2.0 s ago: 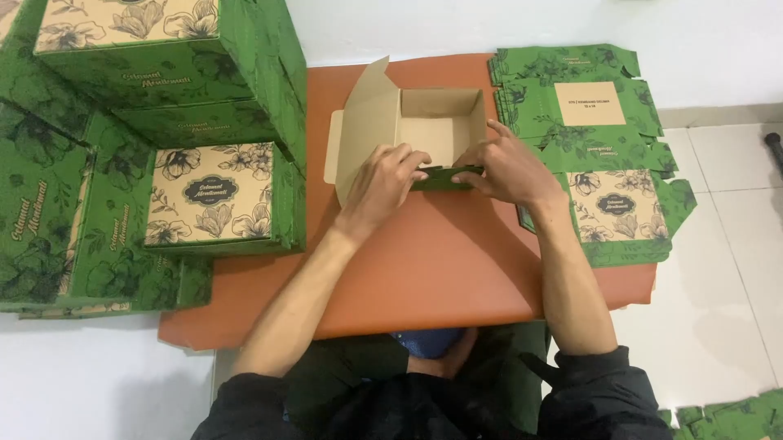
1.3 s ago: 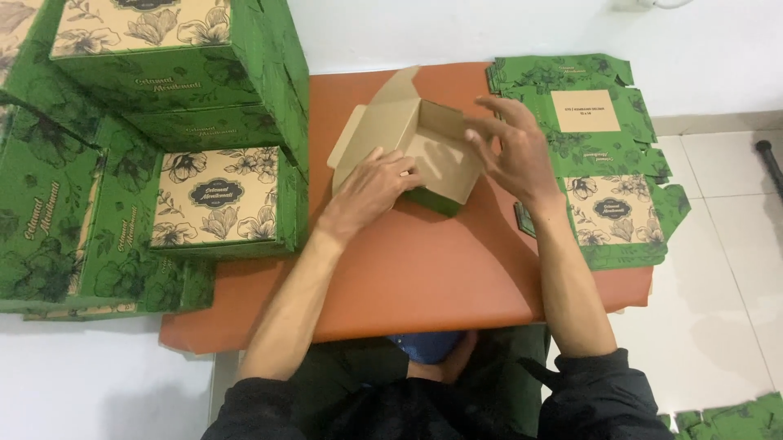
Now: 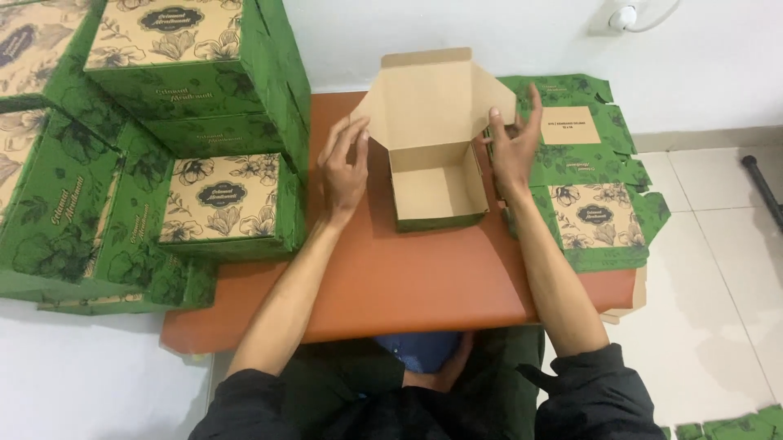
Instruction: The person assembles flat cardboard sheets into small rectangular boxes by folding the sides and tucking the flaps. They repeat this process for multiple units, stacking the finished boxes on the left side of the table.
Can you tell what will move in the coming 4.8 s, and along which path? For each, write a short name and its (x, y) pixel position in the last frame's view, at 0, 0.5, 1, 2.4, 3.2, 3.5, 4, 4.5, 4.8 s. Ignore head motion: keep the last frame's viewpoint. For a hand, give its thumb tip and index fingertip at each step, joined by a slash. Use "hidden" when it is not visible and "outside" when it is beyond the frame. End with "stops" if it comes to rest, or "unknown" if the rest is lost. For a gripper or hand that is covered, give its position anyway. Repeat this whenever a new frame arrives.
green floral cardboard box: (437, 171) (421, 155) (425, 163) (421, 155) (422, 153) (421, 154) (413, 151) (434, 112) (387, 121)
left hand: (363, 135)/(366, 120) (374, 142)/(375, 127) (375, 158)/(383, 119) (414, 180)/(425, 166) (417, 192)/(424, 171) (417, 191)/(424, 175) (413, 183)/(417, 169) (375, 172)/(351, 112) (377, 176)/(355, 134)
right hand: (493, 108)/(535, 79) (490, 122)/(483, 126) (479, 148)/(463, 112) (439, 182)/(438, 161) (418, 196)/(412, 148) (416, 199)/(409, 149) (423, 190)/(416, 142) (457, 139)/(455, 110) (420, 161)/(417, 124)

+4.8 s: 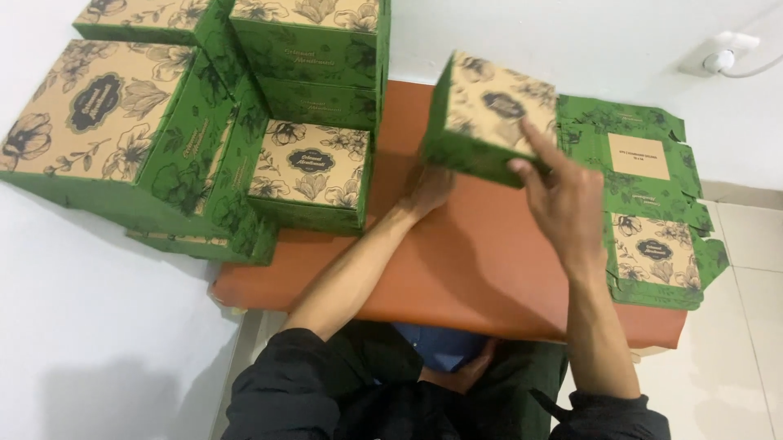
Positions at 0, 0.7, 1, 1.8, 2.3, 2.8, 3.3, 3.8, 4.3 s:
green floral cardboard box: (492, 117) (317, 146) (322, 137) (306, 149) stops
flat green cardboard box sheet: (641, 198) (641, 198) (641, 198) (644, 194) (633, 193) (635, 195) (627, 191) (630, 181) (613, 190)
left hand: (444, 170)/(432, 126) (450, 158)/(422, 157) (454, 154)/(417, 158) (456, 188)/(463, 141) stops
right hand: (512, 163)/(519, 126) (339, 199)/(337, 156) (343, 198)/(349, 149) (624, 179)/(671, 183) (621, 189)/(659, 181) (650, 182)/(685, 167) (646, 180)/(673, 169) (661, 155)/(676, 137) (638, 165)/(663, 148)

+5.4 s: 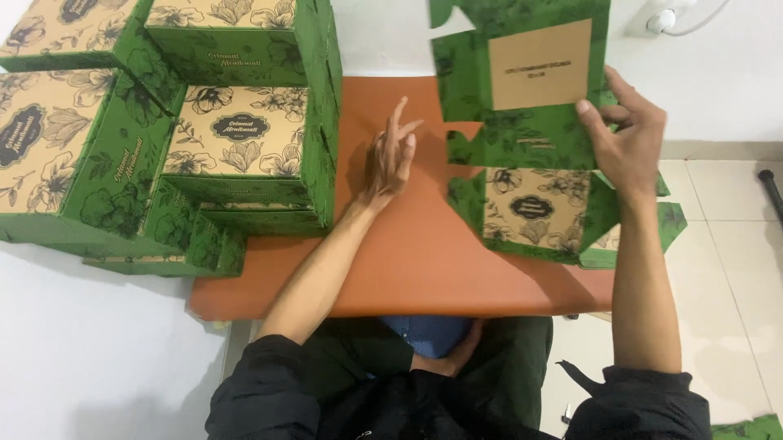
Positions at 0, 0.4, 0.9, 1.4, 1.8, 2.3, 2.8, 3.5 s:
flat green cardboard box sheet: (536, 137) (462, 152) (446, 150) (432, 161) (432, 160) (454, 144) (480, 131) (436, 169)
left hand: (411, 137)/(404, 97) (408, 142)/(378, 93) (385, 140)/(380, 102) (379, 152)/(377, 114) (381, 146)/(377, 110) (412, 116)/(397, 83) (494, 177)/(500, 106) (419, 210)/(445, 158)
right hand: (580, 103)/(609, 64) (480, 134)/(498, 113) (466, 145)/(496, 107) (477, 159)/(492, 127) (477, 150)/(486, 130) (495, 137)/(497, 123) (521, 134)/(497, 129) (473, 169)/(504, 119)

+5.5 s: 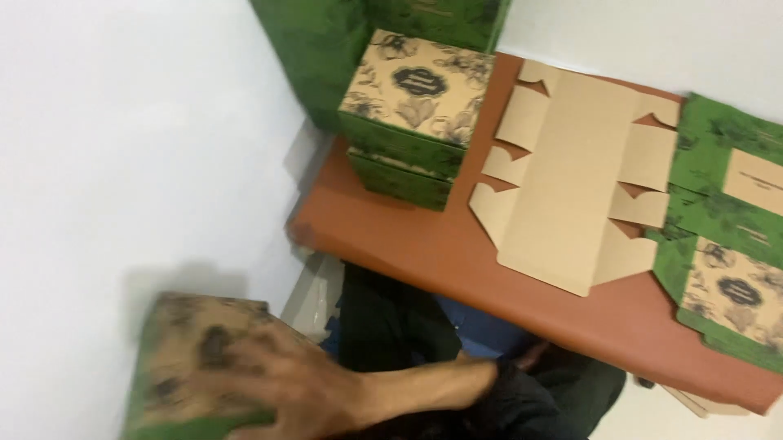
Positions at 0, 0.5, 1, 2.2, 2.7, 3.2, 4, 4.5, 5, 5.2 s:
green floral cardboard box: (416, 95) (416, 95) (416, 95) (262, 321) hidden hidden hidden hidden hidden hidden
tall stack of green floral boxes: (214, 364) (273, 372) (299, 366) hidden (299, 362) (299, 362) hidden hidden hidden hidden
short stack of green floral boxes: (401, 178) (401, 178) (401, 178) (331, 294) hidden hidden hidden hidden hidden hidden
right hand: outside/(200, 375) (304, 406)/(307, 390) (339, 401)/(323, 396) (354, 394)/(334, 346) outside (380, 414)/(362, 414) (604, 258)/(632, 226) (588, 250)/(582, 234) stops

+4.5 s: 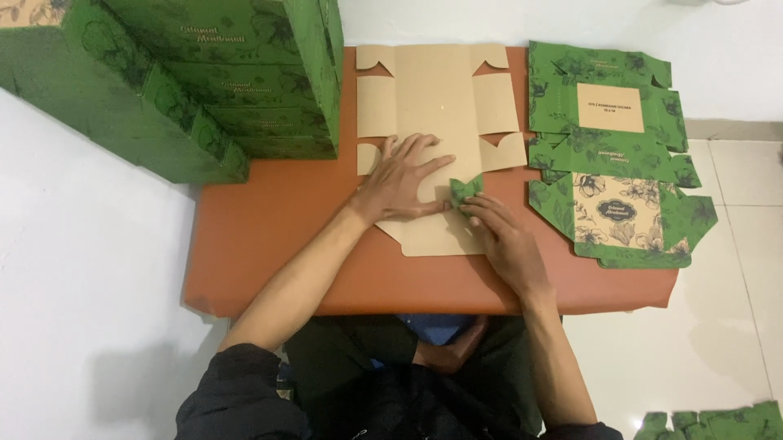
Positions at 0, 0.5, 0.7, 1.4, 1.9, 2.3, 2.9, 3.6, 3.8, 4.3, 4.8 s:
left hand: (448, 208)/(452, 162) (421, 193)/(443, 161) (402, 160)/(402, 154) (416, 195)/(427, 171) (409, 184)/(415, 176) (402, 199)/(405, 195) (419, 226)/(433, 205) (428, 255)/(414, 219) (432, 257)/(423, 216) (432, 239)/(422, 216) (427, 237)/(413, 204)
right hand: (472, 219)/(462, 205) (473, 215)/(463, 198) (472, 218)/(465, 199) (457, 197)/(476, 199) (436, 195)/(475, 195) (436, 195)/(474, 198) (437, 207)/(454, 191) (465, 210)/(483, 204) (450, 253)/(463, 224) (463, 240)/(463, 218) (449, 236)/(458, 212)

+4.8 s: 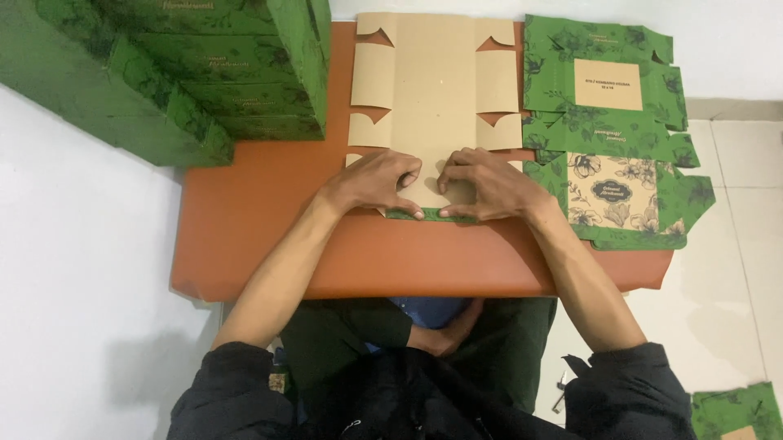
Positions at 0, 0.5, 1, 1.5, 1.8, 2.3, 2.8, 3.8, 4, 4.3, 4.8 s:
left hand: (415, 220)/(401, 186) (421, 219)/(398, 186) (420, 221)/(397, 193) (426, 219)/(444, 217) (424, 163)/(421, 157) (395, 139)/(384, 119) (383, 128)/(378, 119) (402, 143)/(413, 141) (398, 136)/(408, 136) (401, 136)/(402, 130) (418, 150)/(401, 113)
right hand: (437, 219)/(447, 194) (438, 227)/(448, 181) (470, 135)/(482, 135) (448, 218)/(459, 168) (482, 134)/(501, 118) (484, 132)/(489, 101) (471, 141)/(464, 137) (466, 142)/(441, 136) (464, 142)/(441, 140) (462, 142)/(438, 138) (444, 156)/(441, 129)

